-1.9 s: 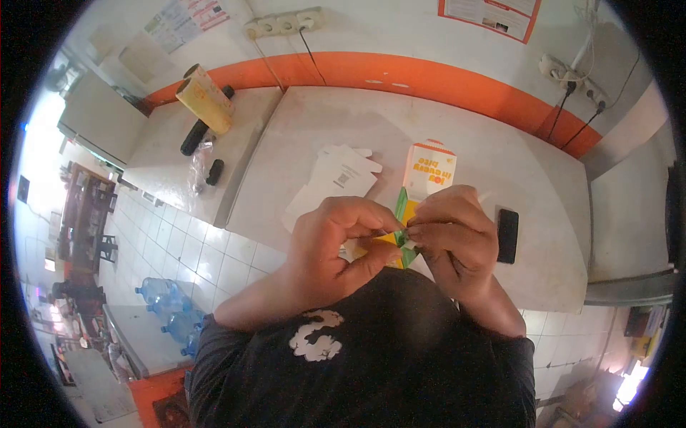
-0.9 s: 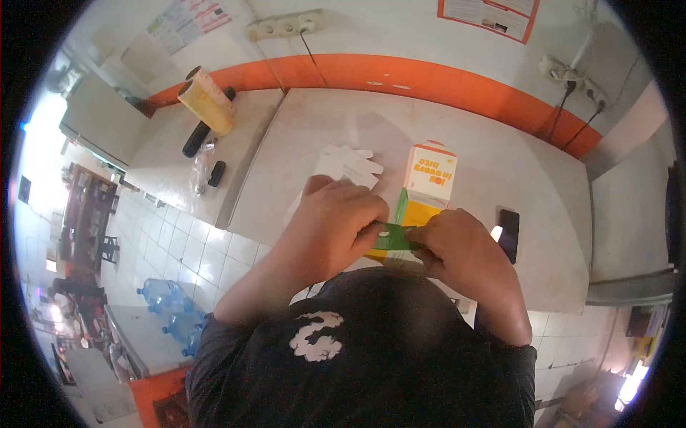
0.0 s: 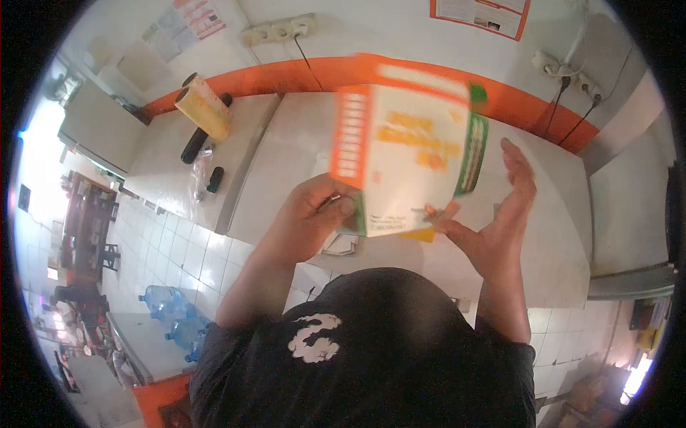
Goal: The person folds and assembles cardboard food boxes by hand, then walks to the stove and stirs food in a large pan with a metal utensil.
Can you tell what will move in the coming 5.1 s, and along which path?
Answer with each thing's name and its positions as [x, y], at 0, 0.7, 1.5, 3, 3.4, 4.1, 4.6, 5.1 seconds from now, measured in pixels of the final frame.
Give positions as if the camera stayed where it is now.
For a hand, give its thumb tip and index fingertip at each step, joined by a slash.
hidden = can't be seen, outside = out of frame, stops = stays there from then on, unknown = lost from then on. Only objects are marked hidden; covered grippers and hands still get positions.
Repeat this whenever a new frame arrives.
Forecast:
printed cardboard food box: [407, 157] [392, 260] [328, 212] [385, 235] [389, 245] [373, 200] [392, 226] [392, 247]
left hand: [349, 207]/[364, 197] [373, 260]/[377, 238] [392, 300]/[388, 282] [374, 222]/[374, 211] [377, 241]/[384, 238] [391, 249]/[397, 213] [375, 231]/[386, 206] [374, 240]/[385, 225]
right hand: [431, 218]/[508, 150] [413, 257]/[417, 228] [403, 282]/[394, 269] [406, 238]/[405, 220] [409, 247]/[402, 234] [412, 257]/[413, 226] [415, 226]/[421, 203] [424, 230]/[421, 225]

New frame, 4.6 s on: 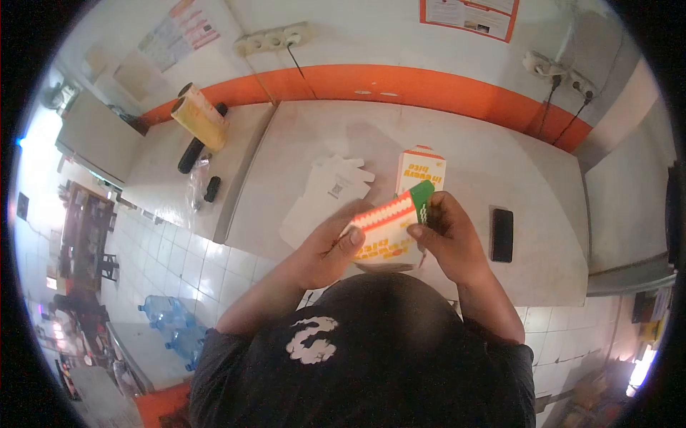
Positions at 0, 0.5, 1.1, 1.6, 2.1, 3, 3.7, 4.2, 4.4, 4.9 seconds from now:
printed cardboard food box: [386, 230] [386, 251] [395, 213] [405, 228] [387, 230] [418, 193] [410, 195] [415, 207] [417, 208] hidden
left hand: [369, 236]/[380, 211] [369, 245]/[378, 229] [383, 261]/[377, 232] [380, 262]/[380, 242] [366, 228]/[360, 202] [414, 196]/[406, 172] [405, 193]/[411, 176] [415, 195]/[423, 182] [413, 201]/[422, 176] [564, 378]/[583, 370]
right hand: [408, 229]/[414, 207] [417, 234]/[414, 228] [399, 261]/[404, 252] [392, 266]/[388, 254] [412, 256]/[409, 238] [434, 203]/[439, 192] [405, 202]/[413, 189] [437, 330]/[457, 312] [436, 414]/[445, 417] outside

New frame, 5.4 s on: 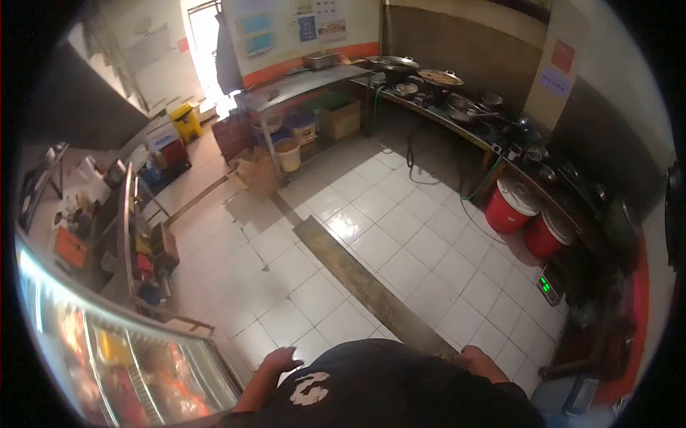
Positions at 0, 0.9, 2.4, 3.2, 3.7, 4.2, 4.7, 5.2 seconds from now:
long-handled metal spatula: hidden hidden [503, 115] [451, 59] [446, 60] [444, 74] stops
left hand: [301, 365]/[294, 348] [303, 238]/[296, 241] [372, 131]/[367, 135] [380, 101]/[377, 103] [376, 112]/[370, 117] [384, 111]/[379, 115] stops
right hand: [454, 359]/[459, 354] [436, 205]/[442, 205] [493, 121]/[494, 123] [461, 54]/[464, 56] [453, 52]/[455, 53] [451, 75]/[451, 76] stops

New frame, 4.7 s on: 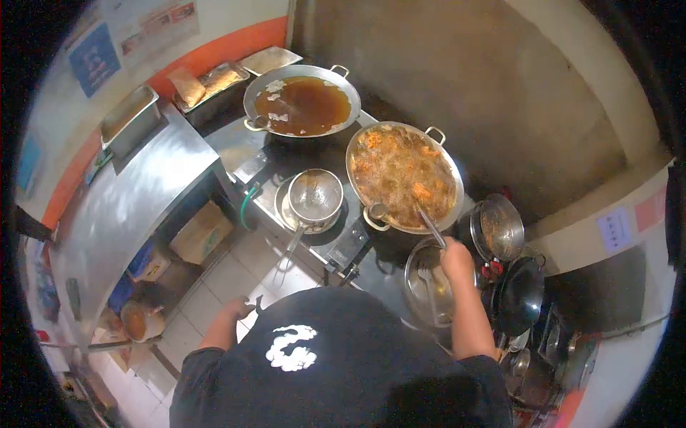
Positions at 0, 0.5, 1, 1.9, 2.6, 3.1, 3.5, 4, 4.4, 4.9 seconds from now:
long-handled metal spatula: [431, 226] [423, 206] [438, 220] [440, 236] [462, 237] [466, 224] [434, 230] [441, 239] [459, 243] [464, 212]
left hand: [255, 308]/[246, 301] [253, 315]/[245, 308] [253, 320]/[246, 313] [253, 319]/[245, 310] [235, 305]/[231, 297] [232, 317]/[226, 310] [226, 319]/[221, 309] [231, 312]/[227, 303] [232, 309]/[228, 302] [238, 313]/[233, 307]
right hand: [446, 250]/[447, 243] [436, 232]/[441, 227] [457, 253]/[460, 246] [462, 263]/[464, 256] [515, 261]/[514, 249] [505, 232]/[503, 231] [448, 258]/[454, 248] [459, 280]/[466, 268] [490, 271]/[492, 263] [499, 207]/[501, 211]

